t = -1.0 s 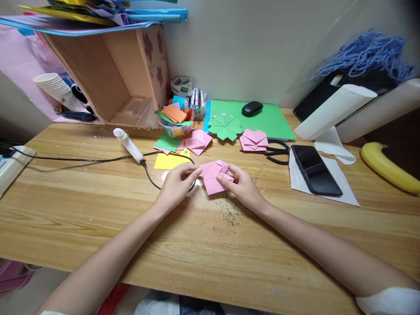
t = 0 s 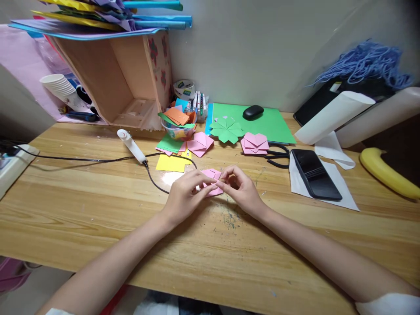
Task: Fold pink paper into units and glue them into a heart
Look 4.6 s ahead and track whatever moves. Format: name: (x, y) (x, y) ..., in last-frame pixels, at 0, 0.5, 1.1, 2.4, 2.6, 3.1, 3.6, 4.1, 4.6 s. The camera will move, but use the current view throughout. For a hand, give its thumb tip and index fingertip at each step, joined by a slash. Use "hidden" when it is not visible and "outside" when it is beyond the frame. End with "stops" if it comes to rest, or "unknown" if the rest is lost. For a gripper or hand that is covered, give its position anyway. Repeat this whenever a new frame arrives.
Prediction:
pink folded paper heart: (211, 182) (210, 183) (209, 183) (213, 183) (213, 182) (214, 182) (214, 184) (212, 181) (220, 169)
left hand: (215, 188)/(218, 185) (202, 172)/(203, 175) (198, 173)/(197, 177) (207, 183)/(212, 171) (201, 182)/(207, 167) (212, 185)/(214, 181) (211, 186)/(211, 191) (171, 103)/(178, 92) (206, 143)/(209, 137)
right hand: (218, 183)/(223, 180) (220, 179)/(220, 175) (220, 179)/(220, 177) (217, 182)/(215, 181) (218, 182)/(217, 181) (216, 181)/(214, 179) (215, 185)/(216, 185) (217, 179)/(215, 180) (226, 168)/(222, 169)

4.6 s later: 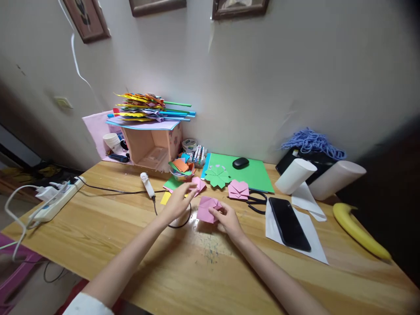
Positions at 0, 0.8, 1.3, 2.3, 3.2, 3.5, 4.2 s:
pink folded paper heart: (208, 209) (215, 202) stops
pink folded paper heart: (199, 184) (194, 186) (166, 215) (134, 213) (139, 218) stops
white hot glue gun: (148, 185) (148, 185) (148, 185) (150, 182) (154, 204) stops
left hand: (196, 190)/(200, 185) (180, 202)/(185, 205) (159, 208)/(169, 211) (124, 208)/(126, 209) (129, 212)/(132, 213) stops
right hand: (210, 209)/(209, 209) (201, 185)/(202, 184) (174, 225)/(165, 224) (144, 190)/(146, 191) (151, 212)/(151, 214) stops

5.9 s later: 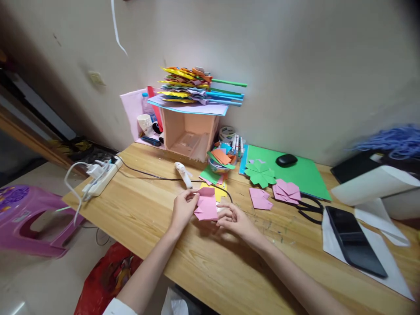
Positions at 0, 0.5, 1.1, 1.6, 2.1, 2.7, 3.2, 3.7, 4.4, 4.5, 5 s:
pink folded paper heart: (206, 205) (217, 207) (215, 209) (213, 211) (214, 209) (209, 212) (179, 211) (167, 199) (169, 204) stops
white hot glue gun: (184, 174) (184, 174) (184, 174) (184, 174) (184, 174) (184, 174) (184, 174) (191, 171) (188, 188) stops
left hand: (200, 194)/(200, 192) (214, 196)/(211, 194) (216, 203)/(211, 196) (214, 204)/(210, 196) (211, 200)/(205, 195) (203, 214)/(195, 201) (180, 199)/(179, 201) (165, 192)/(165, 194) stops
right hand: (219, 219)/(218, 207) (223, 219)/(229, 212) (225, 203)/(227, 199) (218, 209)/(219, 207) (222, 208)/(221, 207) (223, 207)/(220, 196) (193, 185)/(195, 181) (187, 180)/(186, 182) (186, 200)/(182, 194) stops

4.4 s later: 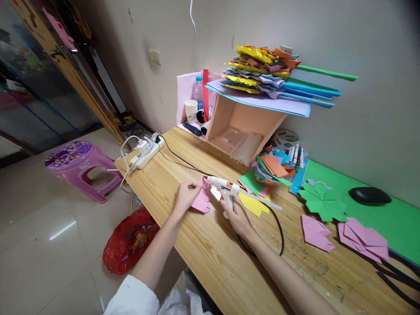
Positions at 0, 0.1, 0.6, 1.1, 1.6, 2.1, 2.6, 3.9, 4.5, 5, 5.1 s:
pink folded paper heart: (201, 197) (202, 197) (202, 196) (200, 193) (199, 191) (200, 196) (229, 208) (276, 223) (271, 222) (277, 234) (277, 234)
white hot glue gun: (226, 188) (226, 188) (225, 188) (225, 187) (225, 186) (228, 167) (217, 168) stops
left hand: (202, 186)/(201, 187) (202, 186)/(201, 188) (202, 186)/(201, 187) (199, 185)/(198, 186) (199, 184)/(197, 184) (199, 186)/(197, 188) (232, 196)/(228, 196) (282, 223)/(277, 224) (285, 228)/(274, 227) (286, 240)/(280, 242) (282, 238)/(278, 240)
right hand: (222, 200)/(218, 192) (222, 200)/(219, 191) (222, 199)/(219, 190) (222, 199)/(219, 195) (222, 199)/(219, 193) (223, 178)/(222, 178) (251, 191)/(239, 186) (290, 243)/(284, 223) (284, 244)/(276, 226) (289, 235)/(285, 237) (293, 235)/(285, 237)

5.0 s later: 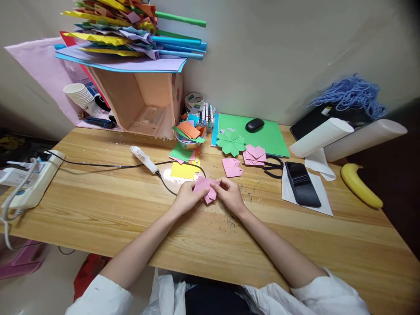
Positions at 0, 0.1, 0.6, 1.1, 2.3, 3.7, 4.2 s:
pink folded paper heart: (205, 189) (205, 189) (204, 187) (207, 189) (206, 185) (217, 175) (211, 182)
left hand: (210, 190)/(209, 193) (208, 190)/(208, 193) (206, 189)/(206, 191) (209, 190)/(206, 194) (205, 184)/(204, 188) (199, 172)/(205, 184) (206, 181)/(202, 181)
right hand: (212, 185)/(212, 187) (214, 182)/(212, 187) (214, 183)/(212, 190) (214, 184)/(212, 189) (222, 177)/(213, 177) (226, 182)/(220, 175) (217, 184)/(219, 173)

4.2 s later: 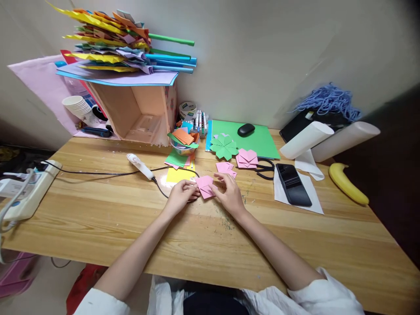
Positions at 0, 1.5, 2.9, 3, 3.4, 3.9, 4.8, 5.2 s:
pink folded paper heart: (225, 169) (238, 167) (223, 174) (221, 175) (218, 179) (216, 182) (227, 186) (270, 195)
pink folded paper heart: (205, 186) (198, 176) (199, 179) (199, 179) (201, 183) (201, 187) (208, 190) (247, 197)
left hand: (200, 185)/(196, 186) (201, 178)/(201, 178) (205, 181)/(200, 187) (205, 181)/(201, 188) (208, 185)/(202, 191) (203, 182)/(204, 186) (215, 188)/(212, 190) (257, 194)/(251, 195)
right hand: (211, 187)/(212, 177) (239, 171)/(237, 169) (224, 177)/(224, 174) (222, 178)/(222, 175) (217, 182)/(215, 179) (214, 186)/(212, 181) (265, 177)/(276, 168) (285, 180)/(307, 171)

